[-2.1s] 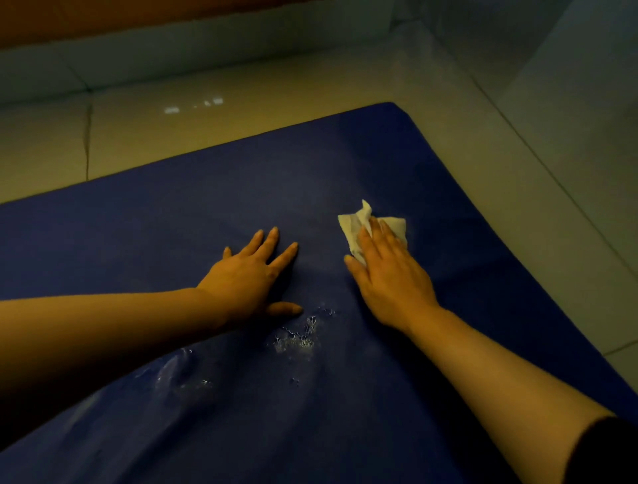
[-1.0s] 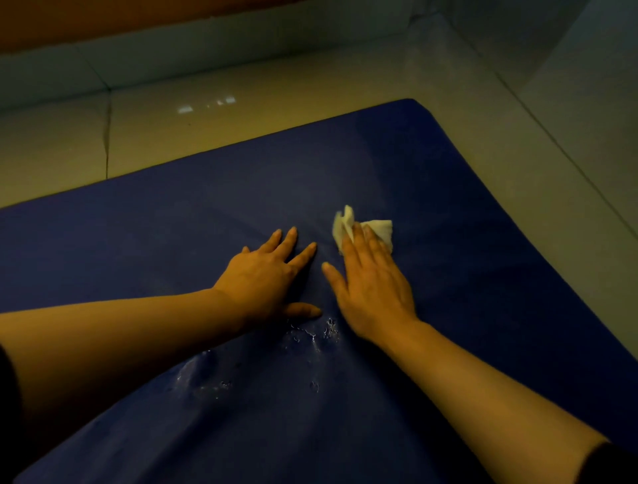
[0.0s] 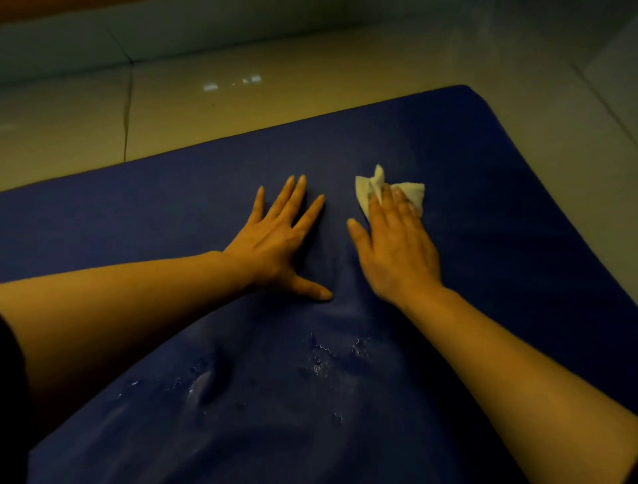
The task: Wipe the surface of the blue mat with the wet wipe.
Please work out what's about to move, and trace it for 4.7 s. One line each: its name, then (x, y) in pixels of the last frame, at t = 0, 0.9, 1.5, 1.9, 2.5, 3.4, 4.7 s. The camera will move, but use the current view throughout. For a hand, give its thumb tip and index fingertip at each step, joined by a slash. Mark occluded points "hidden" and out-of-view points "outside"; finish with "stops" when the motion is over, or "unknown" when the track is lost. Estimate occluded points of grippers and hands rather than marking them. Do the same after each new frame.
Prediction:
white wet wipe: (387, 195) (378, 129) (364, 112) (371, 105) (343, 109) (315, 117) (372, 158)
left hand: (329, 293)/(321, 189) (325, 215)/(341, 142) (327, 213)/(343, 140) (329, 212)/(345, 140) (334, 209)/(328, 138) (293, 241)/(284, 157) (293, 238)/(279, 179)
right hand: (352, 221)/(377, 183) (347, 151)/(370, 118) (340, 128)/(343, 108) (344, 122)/(354, 92) (317, 124)/(325, 101) (285, 138)/(301, 106) (348, 184)/(377, 146)

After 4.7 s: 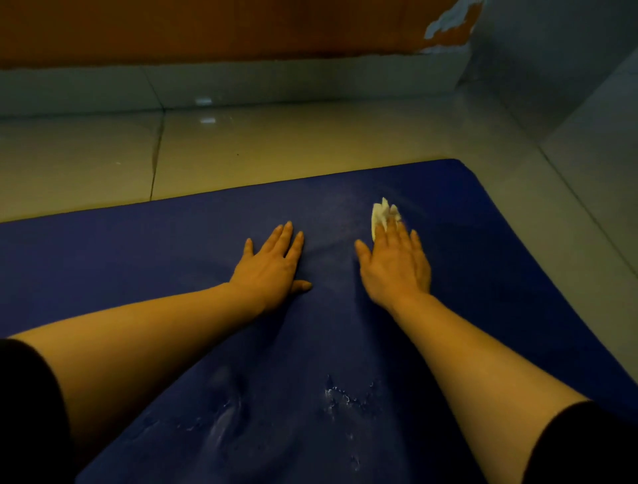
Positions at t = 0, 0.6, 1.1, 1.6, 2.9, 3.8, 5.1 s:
white wet wipe: (384, 217) (360, 242) (386, 250) (385, 255) (377, 323) (375, 397) (461, 444)
left hand: (309, 282)/(299, 227) (309, 282)/(299, 229) (327, 316)/(327, 266) (327, 317)/(329, 266) (327, 319)/(330, 274) (341, 469)/(349, 329) (363, 465)/(425, 396)
right hand: (362, 238)/(388, 207) (337, 269)/(363, 227) (353, 272)/(379, 238) (361, 275)/(385, 241) (389, 347)/(384, 349) (370, 423)/(368, 422) (467, 449)/(457, 443)

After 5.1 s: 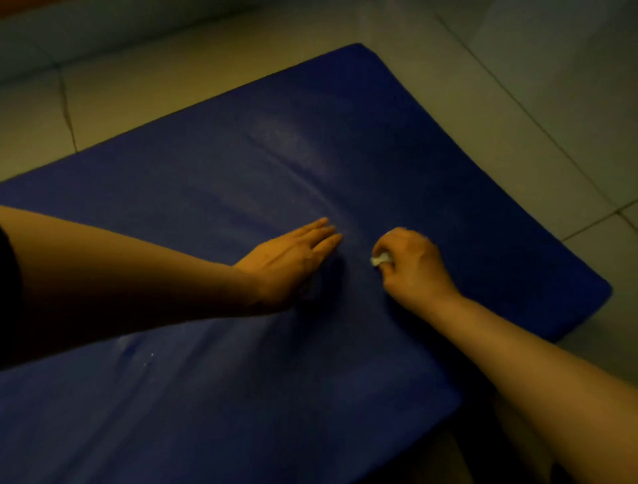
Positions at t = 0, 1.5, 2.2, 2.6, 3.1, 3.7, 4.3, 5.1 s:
white wet wipe: (382, 259) (399, 361) (451, 367) (447, 370) (378, 417) (393, 370) (339, 364) (355, 321)
left hand: (307, 288)/(343, 228) (401, 426)/(347, 339) (407, 440)/(348, 337) (407, 444)/(349, 339) (342, 441)/(317, 334) (342, 449)/(302, 331) (338, 446)/(300, 334) (289, 369)/(277, 337)
right hand: (386, 261)/(379, 260) (404, 367)/(393, 358) (450, 371)/(443, 365) (446, 378)/(438, 371) (375, 422)/(369, 412) (395, 373)/(390, 363) (338, 364)/(341, 356) (349, 318)/(360, 319)

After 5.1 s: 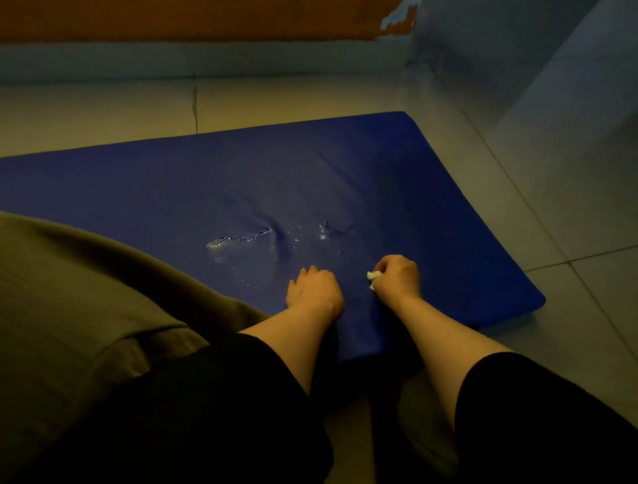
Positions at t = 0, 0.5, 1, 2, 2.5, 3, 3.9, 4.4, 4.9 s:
white wet wipe: (374, 277) (366, 256) (358, 255) (320, 251) (331, 240) (353, 209) (348, 199) (341, 185) (333, 177)
left hand: (327, 292)/(319, 277) (327, 277)/(323, 272) (317, 275)/(310, 270) (314, 272)/(310, 267) (312, 253)/(307, 249) (313, 249)/(301, 210) (323, 242)/(303, 206) (320, 222)/(299, 186) (317, 214)/(301, 192)
right hand: (371, 274)/(377, 277) (367, 254)/(371, 257) (361, 253)/(362, 256) (321, 249)/(324, 252) (331, 236)/(333, 237) (357, 219)/(350, 214) (350, 200)/(351, 199) (343, 182)/(344, 184) (334, 173)/(336, 177)

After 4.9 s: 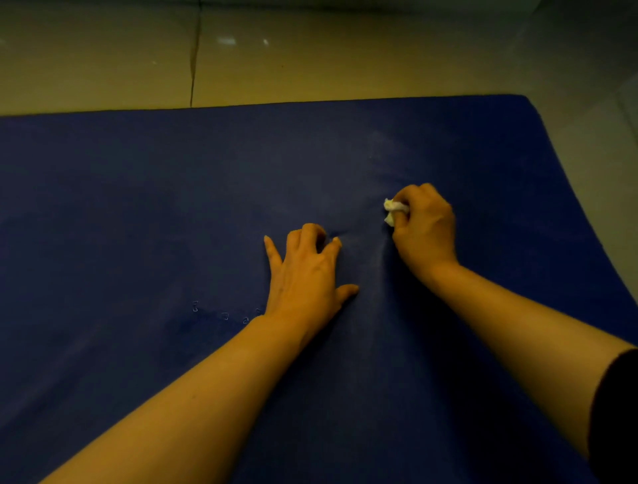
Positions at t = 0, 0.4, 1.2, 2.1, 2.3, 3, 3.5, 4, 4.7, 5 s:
white wet wipe: (394, 210) (402, 188) (346, 205) (331, 181) (385, 131) (314, 143) (317, 118) (328, 99) (274, 138) (332, 132)
left hand: (359, 281)/(338, 231) (356, 277)/(336, 236) (347, 259)/(332, 226) (331, 244)/(314, 203) (333, 237)/(299, 168) (304, 184)/(293, 167) (303, 183)/(280, 146) (256, 177)/(232, 139) stops
right hand: (397, 204)/(399, 210) (402, 185)/(404, 190) (349, 207)/(355, 216) (333, 182)/(341, 192) (385, 128)/(393, 128) (315, 138)/(319, 143) (322, 113)/(327, 119) (330, 96)/(334, 98) (281, 137)/(282, 136) (337, 131)/(342, 132)

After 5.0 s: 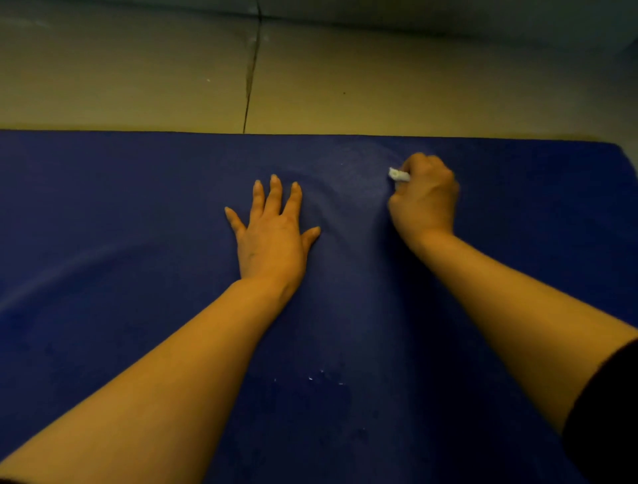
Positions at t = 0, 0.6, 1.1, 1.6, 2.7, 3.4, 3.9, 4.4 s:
white wet wipe: (399, 175) (333, 238) (312, 301) (354, 279) (371, 308) (360, 351) (319, 415) (338, 461)
left hand: (314, 223)/(292, 175) (315, 230)/(291, 181) (312, 329)/(287, 236) (312, 327)/(289, 235) (313, 326)/(288, 236) (317, 330)/(293, 269) (314, 456)/(275, 351) outside/(294, 450)
right hand: (406, 175)/(410, 176) (341, 237)/(344, 236) (318, 307)/(322, 296) (363, 282)/(363, 279) (379, 312)/(381, 307) (366, 359)/(366, 367) (322, 419)/(328, 409) (348, 469)/(351, 459)

